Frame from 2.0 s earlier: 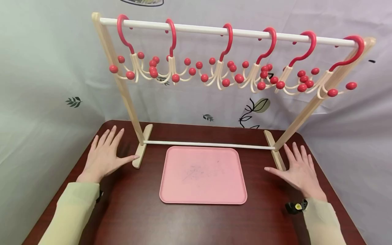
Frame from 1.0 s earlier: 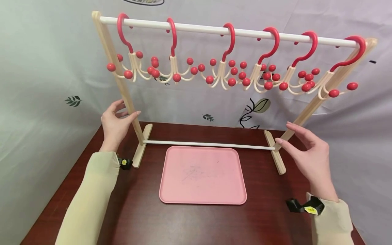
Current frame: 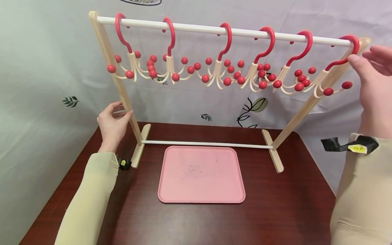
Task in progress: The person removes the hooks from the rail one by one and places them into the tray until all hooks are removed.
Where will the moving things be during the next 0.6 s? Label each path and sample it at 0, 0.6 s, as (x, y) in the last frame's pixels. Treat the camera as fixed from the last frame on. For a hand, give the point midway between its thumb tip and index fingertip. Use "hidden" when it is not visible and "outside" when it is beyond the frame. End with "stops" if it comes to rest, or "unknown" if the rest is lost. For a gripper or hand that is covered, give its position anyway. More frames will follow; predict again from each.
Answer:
right hand: (367, 48) (349, 49)

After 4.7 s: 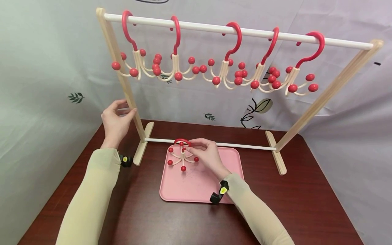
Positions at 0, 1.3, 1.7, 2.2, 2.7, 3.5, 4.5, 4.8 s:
red and cream multi-prong hook: (294, 73) (294, 73) (294, 73) (291, 72) (304, 68) (310, 81) (235, 135) (220, 147)
right hand: (185, 145) (317, 84) (327, 53) (315, 48) (333, 43) (344, 60) (244, 124) (225, 138)

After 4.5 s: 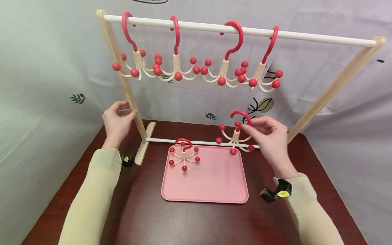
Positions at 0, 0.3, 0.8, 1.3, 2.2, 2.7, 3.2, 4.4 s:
red and cream multi-prong hook: (236, 135) (221, 148) (212, 158) stops
right hand: (245, 124) (227, 138) (216, 150) (213, 151) (223, 145) (255, 119) (283, 90) (270, 41)

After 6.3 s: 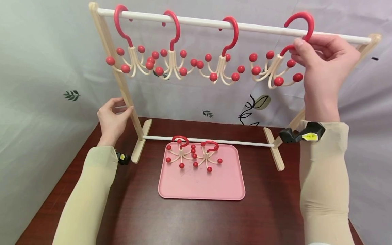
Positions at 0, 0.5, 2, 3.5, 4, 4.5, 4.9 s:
red and cream multi-prong hook: (277, 62) (273, 83) (239, 151) (229, 158) stops
right hand: (302, 35) (298, 62) (247, 143) (234, 150) (234, 151) (235, 150) (241, 141)

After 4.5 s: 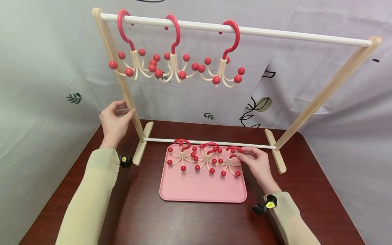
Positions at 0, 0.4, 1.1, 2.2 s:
right hand: (237, 153) (242, 144) (248, 115) (231, 41)

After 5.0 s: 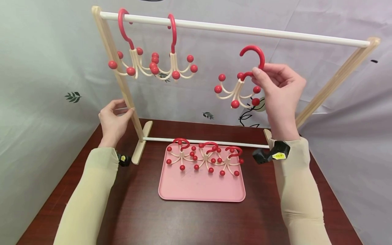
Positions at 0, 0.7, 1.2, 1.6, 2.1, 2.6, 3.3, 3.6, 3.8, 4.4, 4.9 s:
red and cream multi-prong hook: (239, 85) (220, 117) (205, 138) (196, 150) (190, 162) (184, 175) (180, 180) stops
right hand: (256, 65) (230, 103) (212, 127) (203, 141) (196, 155) (188, 169) (181, 175) (181, 176) (181, 175) (179, 173) (186, 149)

